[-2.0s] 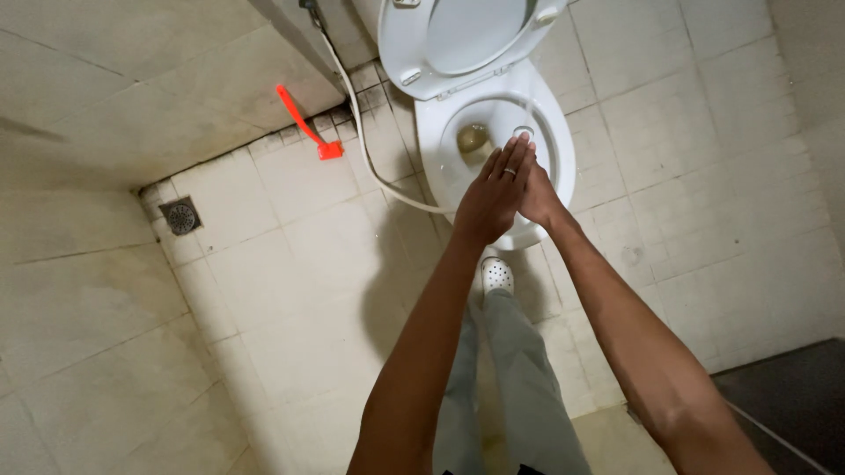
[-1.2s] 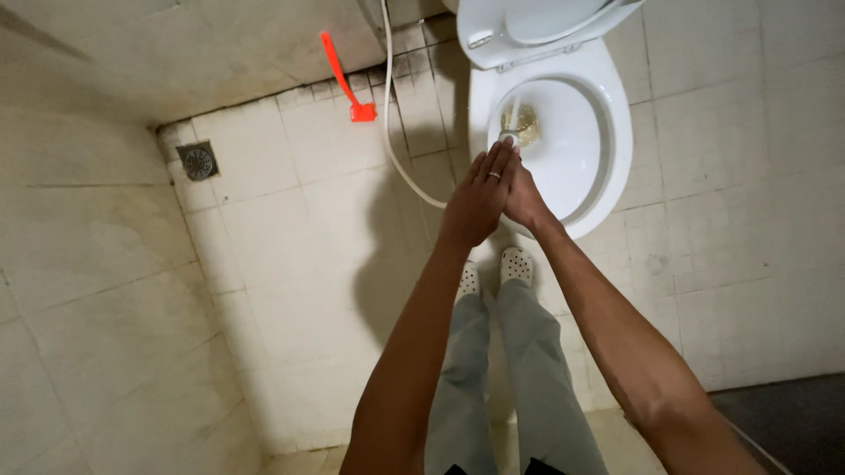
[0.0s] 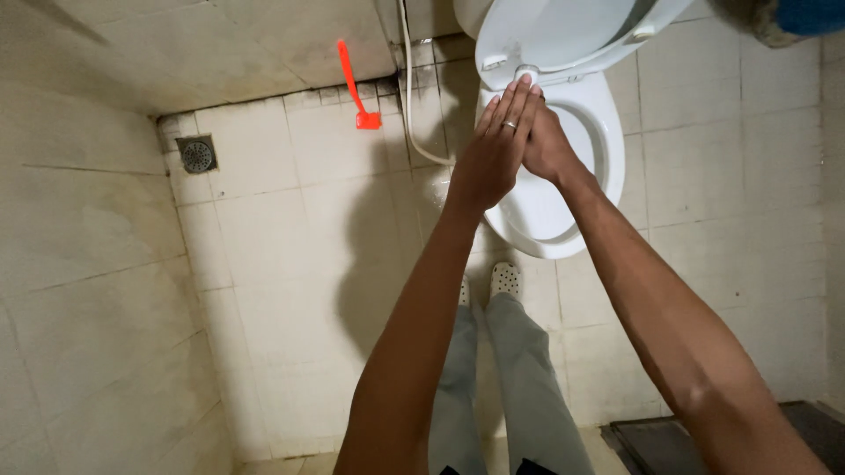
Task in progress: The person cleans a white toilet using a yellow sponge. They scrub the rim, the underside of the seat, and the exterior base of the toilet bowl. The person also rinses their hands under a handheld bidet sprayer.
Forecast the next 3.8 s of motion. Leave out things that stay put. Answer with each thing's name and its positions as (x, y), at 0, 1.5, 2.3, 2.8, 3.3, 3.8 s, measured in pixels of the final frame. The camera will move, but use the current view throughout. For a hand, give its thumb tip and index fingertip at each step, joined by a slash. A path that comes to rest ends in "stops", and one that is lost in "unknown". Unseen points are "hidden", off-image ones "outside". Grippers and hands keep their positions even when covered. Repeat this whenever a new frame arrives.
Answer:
handheld bidet sprayer with white hose: (527, 79) outside hidden hidden hidden outside
left hand: (504, 137)/(534, 86) outside outside outside outside outside
right hand: (505, 118)/(500, 112) outside outside outside outside outside

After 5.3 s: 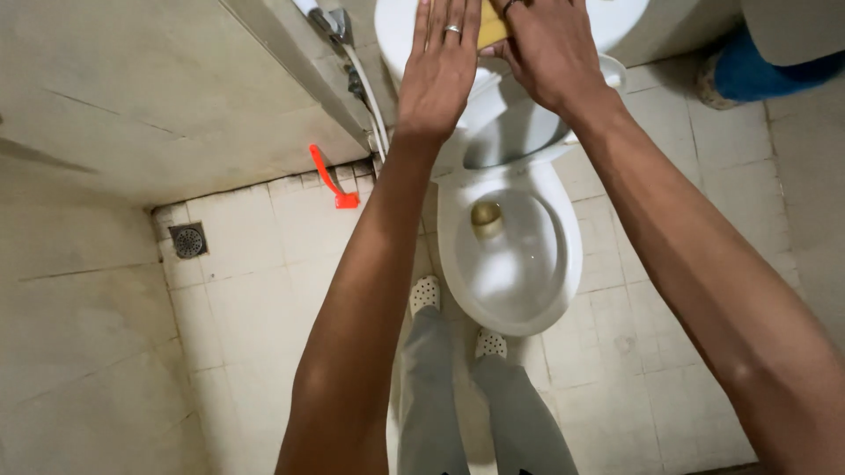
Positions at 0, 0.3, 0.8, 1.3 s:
yellow sponge: (492, 24) (529, 71) (555, 126) (557, 127)
left hand: (460, 51)/outside (491, 85)/(508, 19) (516, 139)/(537, 86) (527, 136)/(536, 85)
right hand: (489, 50)/(498, 6) (524, 89)/(533, 34) (546, 147)/(554, 90) unknown

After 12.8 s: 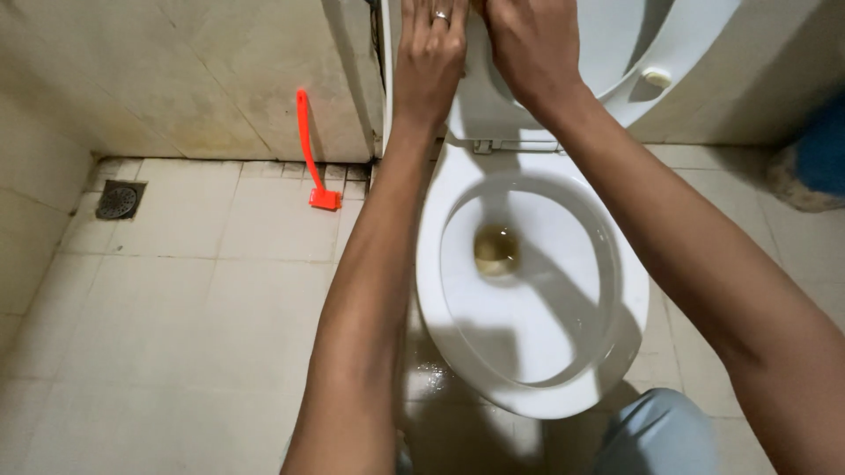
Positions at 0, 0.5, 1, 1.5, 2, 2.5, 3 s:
yellow sponge: hidden (470, 32) outside (479, 17) (479, 42) (475, 31) hidden
left hand: (442, 33)/outside (444, 85)/(454, 41) (455, 26)/outside (463, 19)/outside (450, 74)/(470, 30) (454, 73)/(470, 25) (466, 0)/outside

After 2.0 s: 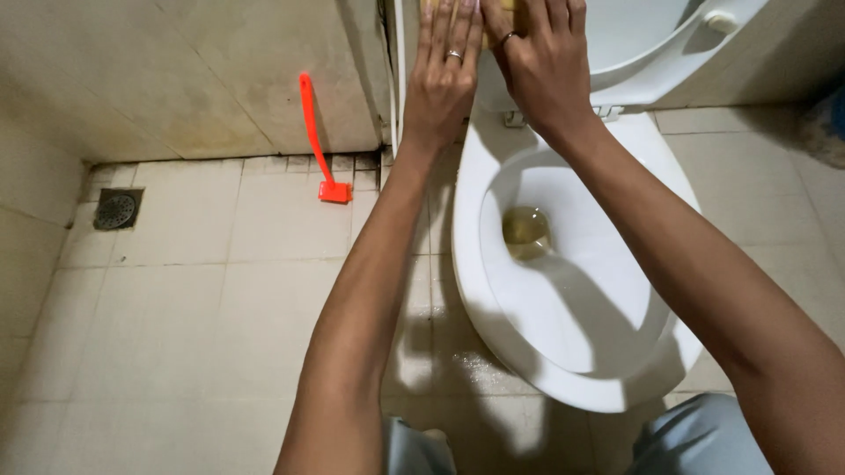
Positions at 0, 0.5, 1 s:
left hand: (455, 53)/(475, 5) (460, 51)/outside outside
right hand: (502, 36)/outside (503, 35)/outside outside

